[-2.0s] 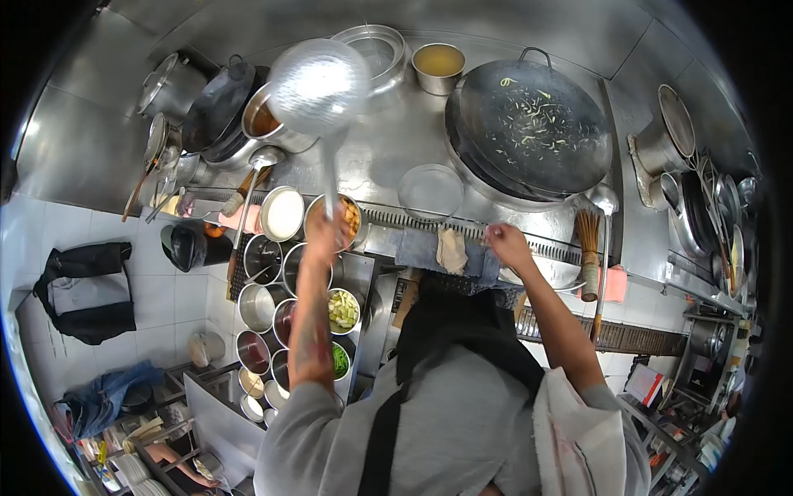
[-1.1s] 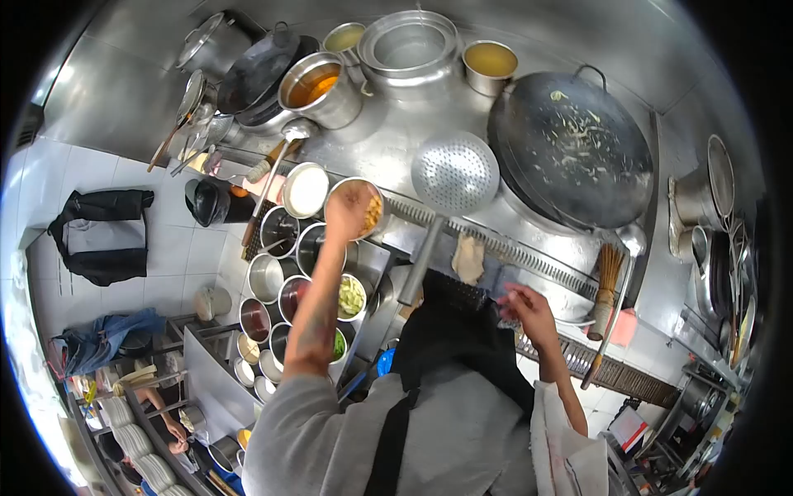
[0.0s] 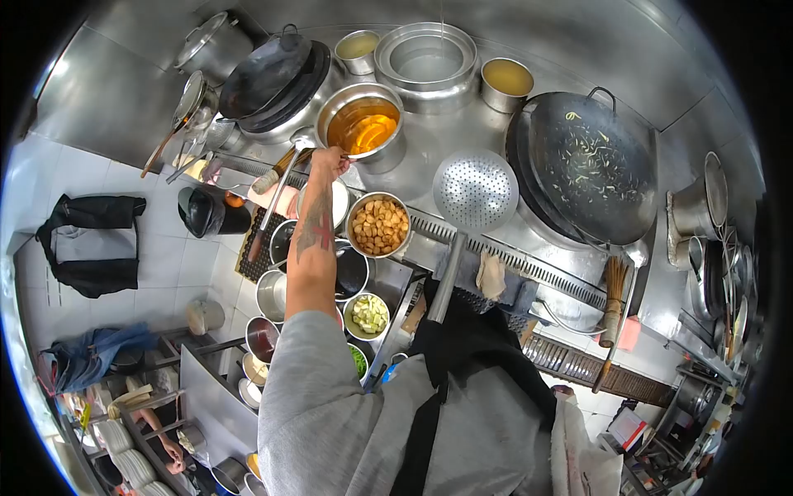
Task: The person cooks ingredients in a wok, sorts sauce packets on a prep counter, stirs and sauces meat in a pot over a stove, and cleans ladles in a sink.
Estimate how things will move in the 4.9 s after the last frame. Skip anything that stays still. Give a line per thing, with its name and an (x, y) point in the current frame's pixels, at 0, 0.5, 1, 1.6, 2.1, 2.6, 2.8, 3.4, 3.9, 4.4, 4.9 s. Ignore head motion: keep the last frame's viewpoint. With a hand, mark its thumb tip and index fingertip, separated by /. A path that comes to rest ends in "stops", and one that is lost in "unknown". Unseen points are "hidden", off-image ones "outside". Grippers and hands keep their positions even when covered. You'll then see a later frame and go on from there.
steel pot of orange oil: (362, 125) (373, 146) stops
steel ladle with wooden handle: (627, 304) (627, 304) (627, 304) (654, 303) (507, 67) (462, 72) (564, 76) (680, 154) (462, 60) (493, 80) (670, 190)
left hand: (340, 151)/(344, 152) (352, 175)/(352, 179) (607, 259)/(599, 246) (612, 259)/(607, 241) (435, 258)/(433, 247) (391, 293)/(388, 286) (495, 274)/(492, 262) (555, 287)/(555, 273) (364, 271)/(364, 263) (430, 257)/(429, 250) (598, 295)/(599, 283)
right hand: (550, 384)/(549, 384) (549, 368)/(553, 368) (580, 334)/(574, 326) (621, 366)/(621, 376) (546, 128)/(550, 140) (480, 80)/(482, 85) (617, 114)/(606, 120) (706, 230)/(709, 225) (480, 86)/(479, 84) (534, 100)/(523, 107) (697, 245)/(697, 251)

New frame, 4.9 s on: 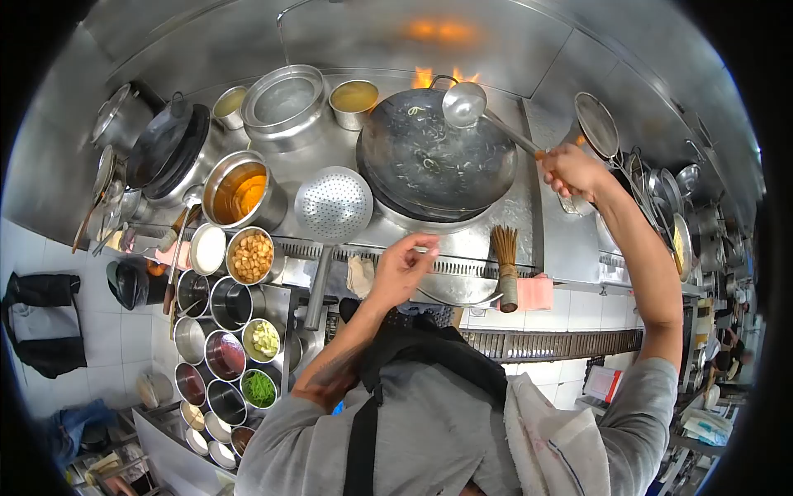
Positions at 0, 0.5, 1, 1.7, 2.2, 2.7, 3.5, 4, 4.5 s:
steel ladle with wooden handle: (511, 133) (321, 79) (290, 111) (483, 149) (493, 188) (500, 161) (505, 174) (414, 107) (290, 108)
left hand: (433, 252)/(434, 240) (269, 268)/(272, 261) (238, 281)/(242, 277) (496, 149)/(504, 160) (454, 136)/(463, 136) (444, 122)/(443, 120) (469, 220)/(466, 215) (416, 231)/(412, 211) (233, 285)/(233, 280)
right hand: (537, 161)/(540, 167) (343, 101)/(346, 96) (292, 108)/(292, 115) (519, 192)/(523, 197) (509, 256)/(509, 260) (508, 243)/(516, 232) (533, 252)/(539, 235) (430, 165)/(430, 167) (285, 117)/(284, 121)

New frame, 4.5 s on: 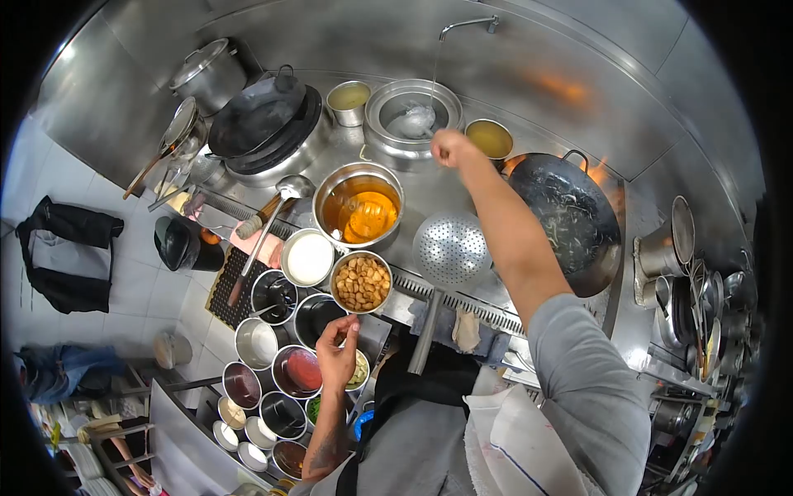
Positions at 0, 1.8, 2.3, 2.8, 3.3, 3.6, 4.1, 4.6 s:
steel ladle with wooden handle: (430, 131) (638, 278) (597, 347) (592, 353) hidden hidden hidden hidden
left hand: (358, 325)/(357, 317) (562, 244)/(559, 220) (566, 423)/(565, 420) (545, 429)/(548, 416) (649, 494)/(666, 481) unknown
right hand: (437, 147)/(435, 151) (628, 372)/(633, 359) (586, 409)/(600, 401) outside outside unknown

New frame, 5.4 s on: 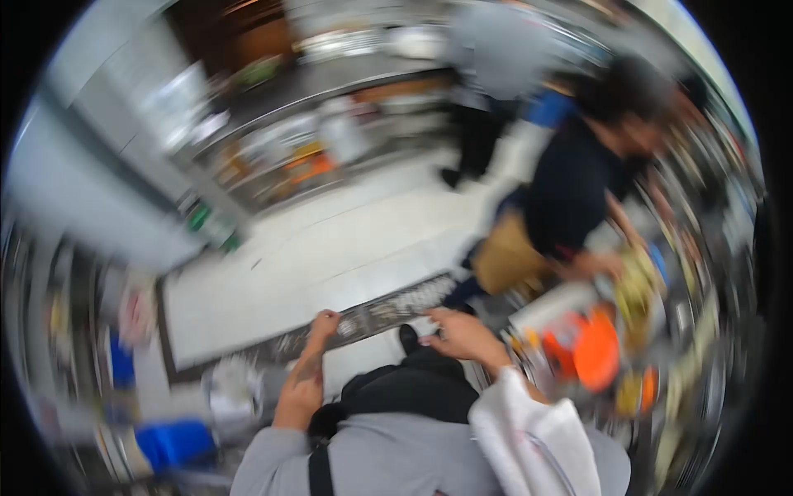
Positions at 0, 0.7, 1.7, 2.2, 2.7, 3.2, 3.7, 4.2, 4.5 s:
left hand: (337, 313)/(334, 316) (220, 342)/(225, 347) (176, 381)/(183, 383) (113, 406)/(118, 409) (99, 383)/(100, 383) (103, 373)/(106, 374) (101, 370)/(103, 370) (125, 397)/(130, 397) (122, 398)/(127, 397)
right hand: (424, 342)/(427, 316) (234, 255)/(226, 248) (119, 302)/(121, 300) (108, 318)/(110, 315) (84, 351)/(85, 349) (93, 400)/(95, 398) (104, 415)/(106, 414) stops

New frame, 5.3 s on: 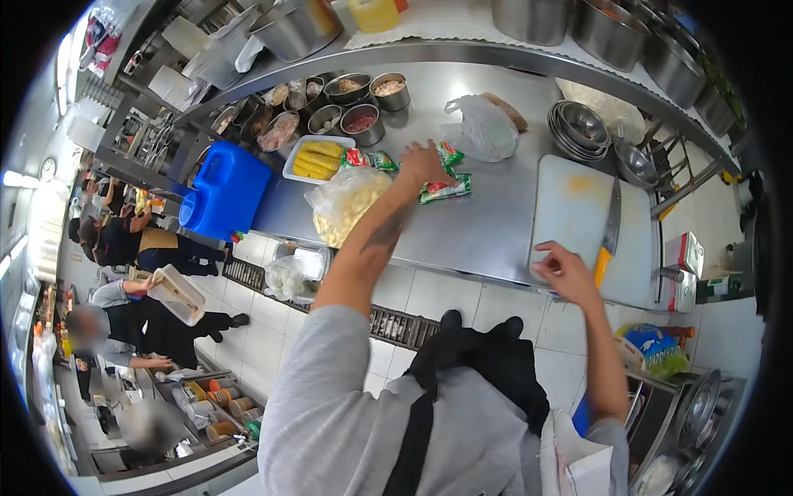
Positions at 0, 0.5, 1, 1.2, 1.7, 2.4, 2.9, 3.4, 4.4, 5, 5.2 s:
green and red sauce packet: (368, 160) (368, 160) (394, 134) (459, 199) (470, 235) (519, 237) stops
green and red sauce packet: (446, 190) (446, 190) (446, 190) (446, 190) (446, 190) (475, 218) (469, 179) (433, 190) (461, 209) (486, 205) (486, 205)
green and red sauce packet: (427, 187) (427, 187) (427, 187) (427, 187) (427, 187) (427, 187) (427, 187) (469, 207) (501, 206) stops
left hand: (453, 176)/(435, 146) (450, 157)/(435, 142) (399, 140)/(392, 129) (467, 173)/(468, 166) (474, 190)/(474, 194) (468, 205)/(468, 191) (437, 164)/(445, 143) (436, 171)/(433, 175) (465, 182)/(469, 176) (523, 185)/(521, 165) (625, 269)/(629, 262)
right hand: (534, 267)/(539, 251) (509, 296)/(505, 288) (491, 245)/(492, 236) (469, 216)/(484, 192) (477, 244)/(476, 230) (547, 205)/(570, 205) (487, 178)/(494, 167) (484, 222)/(481, 196) (459, 208)/(474, 206) (622, 308)/(630, 299) (644, 356)/(649, 348)

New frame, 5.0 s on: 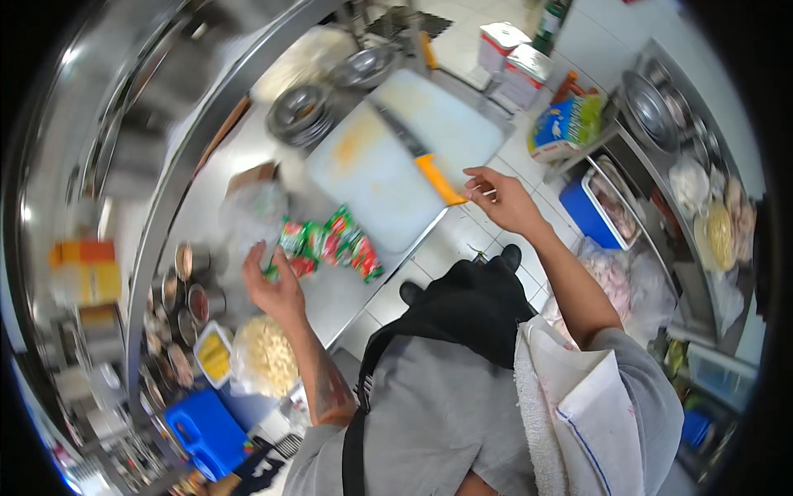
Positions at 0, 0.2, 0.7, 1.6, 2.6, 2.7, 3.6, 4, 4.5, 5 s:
left hand: (283, 251)/(265, 243) (427, 174)/(421, 166) (578, 81)/(570, 78) (450, 30)/(446, 35) (388, 22)/(389, 24) (370, 11)/(370, 16) outside outside outside outside
right hand: (472, 193)/(471, 173) (546, 181)/(544, 166) (628, 125)/(625, 112) (566, 59)/(570, 65) outside outside outside outside outside outside

